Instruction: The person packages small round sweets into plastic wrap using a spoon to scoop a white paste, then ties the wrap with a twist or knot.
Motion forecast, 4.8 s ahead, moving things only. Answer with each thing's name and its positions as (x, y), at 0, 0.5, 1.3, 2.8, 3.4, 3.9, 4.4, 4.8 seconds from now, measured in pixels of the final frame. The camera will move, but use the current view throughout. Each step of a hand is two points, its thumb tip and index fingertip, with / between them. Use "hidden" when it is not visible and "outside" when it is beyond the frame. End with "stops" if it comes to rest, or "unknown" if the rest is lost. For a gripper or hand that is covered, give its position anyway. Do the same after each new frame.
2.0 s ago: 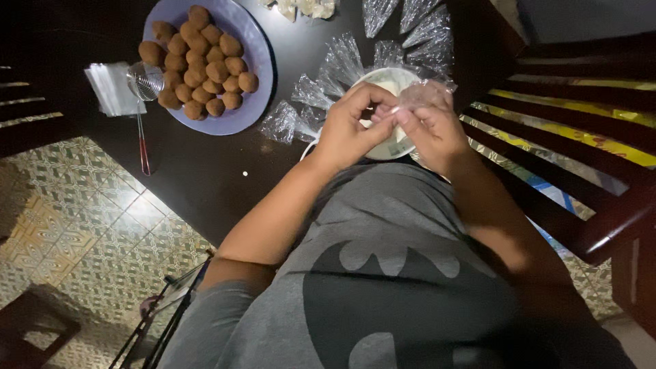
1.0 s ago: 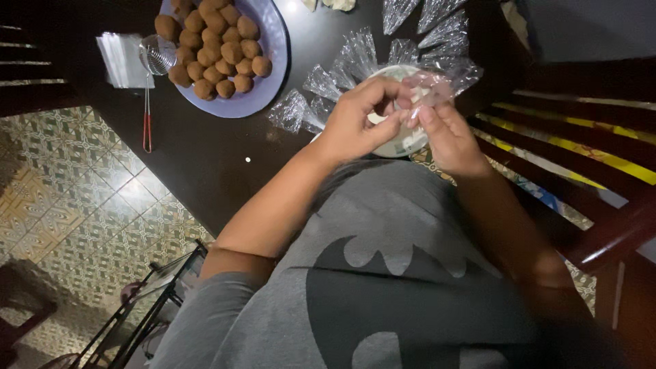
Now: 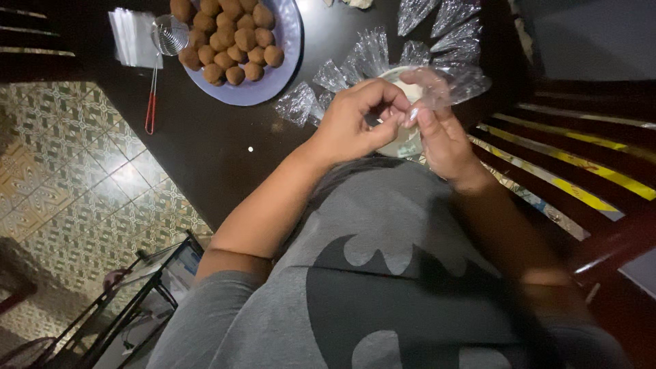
small clear plastic bag with white paste: (436, 93) (434, 90) (429, 87) (419, 91) (422, 89) (421, 84) (418, 81) (433, 73)
left hand: (398, 120)/(403, 103) (402, 117)/(399, 105) (407, 112)/(408, 88) (412, 103)/(410, 94) (422, 104)/(416, 94) (422, 99)/(414, 91) (416, 99)/(414, 88) (423, 99)/(418, 88)
right hand: (427, 109)/(415, 77) (424, 106)/(414, 69) (419, 102)/(404, 103) (417, 101)/(421, 89) (424, 101)/(424, 92) (429, 96)/(441, 85) (433, 95)/(460, 85) (432, 98)/(451, 76)

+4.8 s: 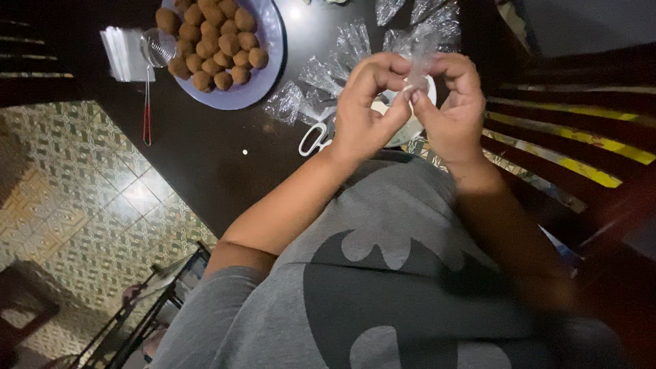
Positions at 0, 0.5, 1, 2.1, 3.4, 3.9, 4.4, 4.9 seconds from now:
small clear plastic bag with white paste: (417, 68) (432, 66) (450, 57) (463, 91) (497, 91) (508, 95) (565, 74) (558, 69)
left hand: (409, 94)/(402, 84) (425, 65)/(438, 50) (464, 21)/(479, 19) (444, 91)/(465, 73) (475, 87)/(454, 85) (534, 111)/(529, 82) (512, 109)/(537, 86) (528, 108)/(543, 88)
right hand: (420, 93)/(436, 69) (431, 95)/(444, 85) (422, 103)/(412, 101) (466, 107)/(455, 112) (493, 105)/(507, 100) (483, 121)/(501, 113) (529, 103)/(529, 105) (524, 102)/(536, 101)

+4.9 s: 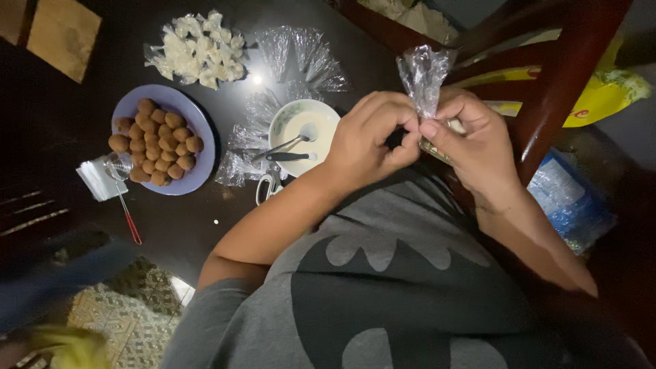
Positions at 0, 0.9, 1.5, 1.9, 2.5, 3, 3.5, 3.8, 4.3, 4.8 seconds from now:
small clear plastic bag with white paste: (426, 99) (423, 96) (436, 103) (438, 97) (445, 107) (455, 94) (462, 96) (458, 95) (449, 95) (461, 98)
left hand: (419, 136)/(412, 123) (426, 126)/(420, 108) (424, 120)/(422, 105) (425, 110)/(423, 94) (426, 123)/(423, 113) (425, 132)/(432, 115) (433, 123)/(432, 107) (437, 116)/(428, 104) (438, 122)/(437, 117) (445, 124)/(440, 111)
right hand: (424, 127)/(431, 124) (435, 118)/(437, 110) (435, 128)/(435, 123) (436, 117)/(442, 110) (436, 134)/(440, 130) (450, 123)/(455, 119) (444, 119)/(452, 115) (439, 118)/(449, 119) (448, 111)/(449, 116) (452, 109)/(454, 108)

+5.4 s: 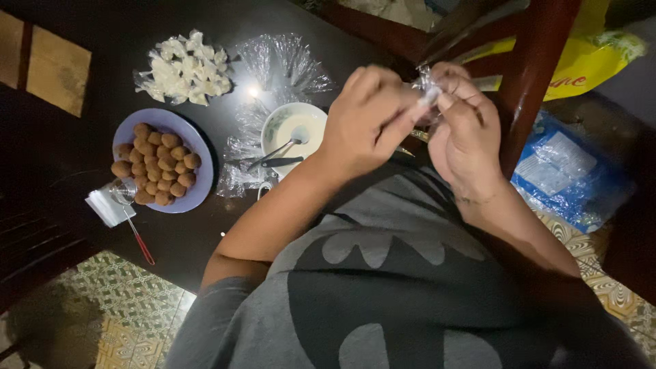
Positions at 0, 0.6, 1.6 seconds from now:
small clear plastic bag with white paste: (428, 90) (438, 97) (390, 85)
left hand: (422, 112)/(425, 97) (420, 110)/(417, 102) (368, 55)/(381, 56)
right hand: (443, 100)/(436, 92) (439, 100)/(433, 85) (415, 110)/(411, 128)

